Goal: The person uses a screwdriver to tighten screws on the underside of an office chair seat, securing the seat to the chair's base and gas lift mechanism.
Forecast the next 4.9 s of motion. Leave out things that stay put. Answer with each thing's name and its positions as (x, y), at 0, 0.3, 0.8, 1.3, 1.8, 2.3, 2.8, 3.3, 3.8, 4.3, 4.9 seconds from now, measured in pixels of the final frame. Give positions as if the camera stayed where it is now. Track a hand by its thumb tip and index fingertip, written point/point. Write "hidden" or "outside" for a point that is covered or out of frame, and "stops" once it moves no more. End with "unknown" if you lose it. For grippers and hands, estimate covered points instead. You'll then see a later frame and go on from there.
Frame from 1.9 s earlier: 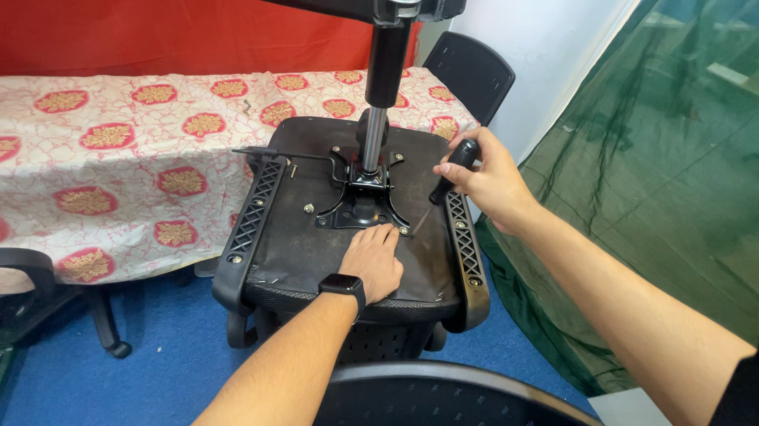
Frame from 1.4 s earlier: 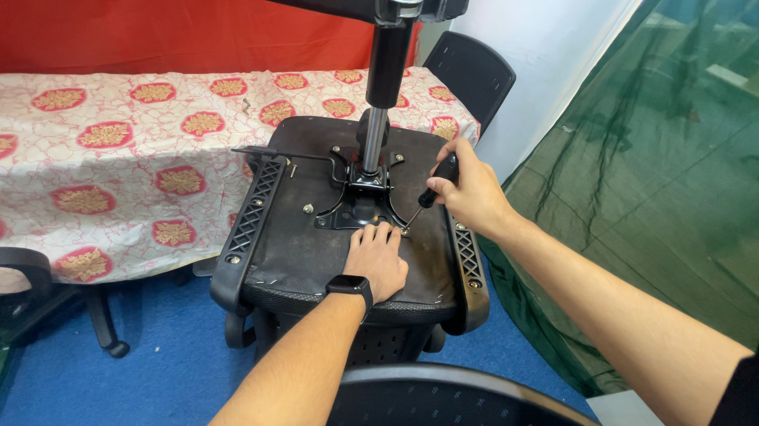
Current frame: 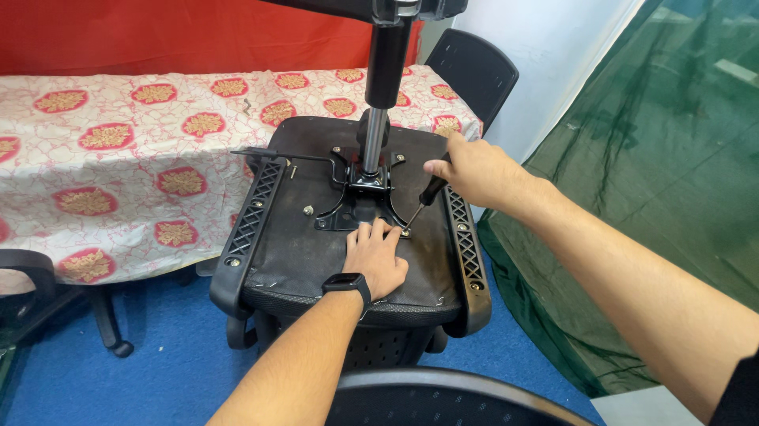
right hand: (438, 170)/(463, 159) (433, 185)/(436, 139) (438, 172)/(462, 145) (448, 185)/(445, 168) (435, 199)/(424, 147) (439, 175)/(455, 168) (454, 199)/(431, 174) (438, 176)/(462, 152) (445, 191)/(442, 168) (436, 191)/(432, 177) (427, 175)/(445, 136)

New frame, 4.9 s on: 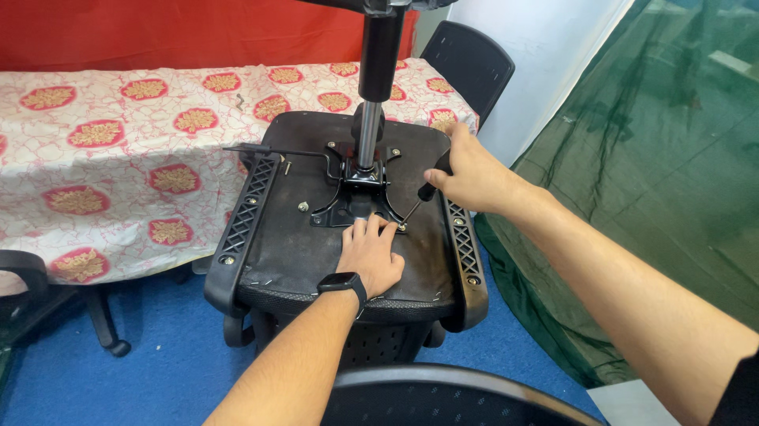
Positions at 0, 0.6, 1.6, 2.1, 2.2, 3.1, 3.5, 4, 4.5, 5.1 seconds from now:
left hand: (395, 258)/(394, 227) (396, 257)/(395, 226) (397, 257)/(396, 227) (396, 256)/(395, 226) (396, 257)/(395, 227) (396, 258)/(395, 227) (395, 258)/(395, 227) (406, 239)/(401, 226) stops
right hand: (426, 171)/(444, 131) (435, 183)/(429, 167) (441, 184)/(421, 167) (439, 180)/(441, 148) (434, 172)/(444, 155) (436, 170)/(447, 154) (429, 169)/(440, 154) (423, 173)/(444, 153) (430, 178)/(434, 156) (429, 157)/(456, 144)

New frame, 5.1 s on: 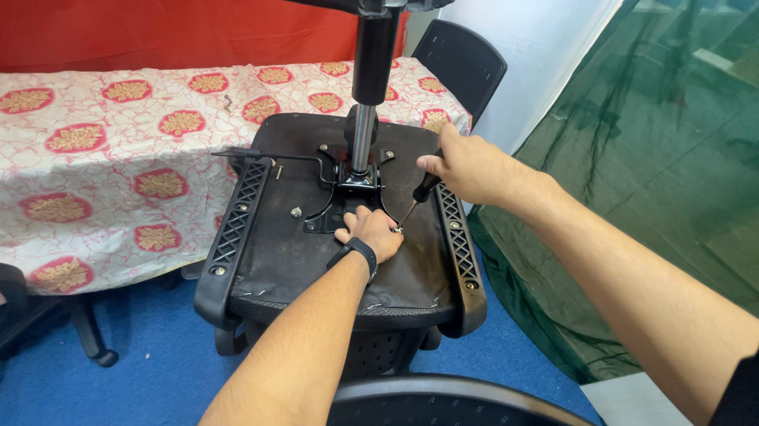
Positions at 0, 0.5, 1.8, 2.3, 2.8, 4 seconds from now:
black-handled screwdriver: (425, 188) (424, 189) (421, 195) (422, 194) (423, 191) (435, 202)
right hand: (423, 161)/(450, 148) (424, 181)/(430, 148) (423, 186)/(436, 170) (419, 178)/(439, 167) (426, 178)/(451, 156) (443, 201)/(448, 180)

